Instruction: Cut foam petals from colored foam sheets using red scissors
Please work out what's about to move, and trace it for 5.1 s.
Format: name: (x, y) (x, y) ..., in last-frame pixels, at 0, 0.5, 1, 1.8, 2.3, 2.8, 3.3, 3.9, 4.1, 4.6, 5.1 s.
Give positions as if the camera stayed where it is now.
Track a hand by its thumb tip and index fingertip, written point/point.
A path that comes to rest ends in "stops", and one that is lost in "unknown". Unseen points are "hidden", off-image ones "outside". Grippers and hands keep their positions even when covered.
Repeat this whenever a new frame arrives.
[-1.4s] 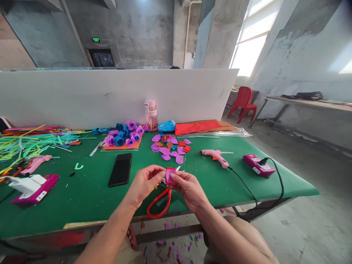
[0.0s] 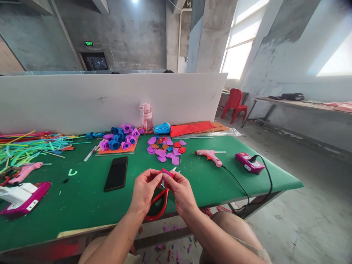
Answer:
red and yellow handled scissors: (159, 199) (160, 187) (160, 188) (157, 191) (162, 189) (163, 188) (163, 188) (163, 191) (163, 190) (151, 180) (152, 186)
purple and red foam piece: (168, 174) (179, 165) (192, 158) (180, 165) (175, 164) (175, 164) (175, 165) (178, 167) (180, 166) (169, 189) (170, 188)
left hand: (164, 175)/(162, 177) (156, 201)/(158, 197) (146, 203)/(155, 183) (155, 197)/(160, 179) (154, 195)/(162, 178) (157, 192)/(163, 178) (157, 193)/(164, 186) (161, 199)/(165, 198) (166, 196)/(165, 198) (164, 188)/(162, 176) (166, 189)/(162, 177)
right hand: (164, 174)/(163, 175) (180, 163)/(179, 164) (193, 156)/(193, 157) (180, 163)/(180, 163) (178, 166)/(178, 167) (177, 167)/(178, 169) (177, 166)/(177, 168) (179, 166)/(178, 166) (181, 165)/(180, 165) (166, 194)/(163, 181) (166, 192)/(162, 175)

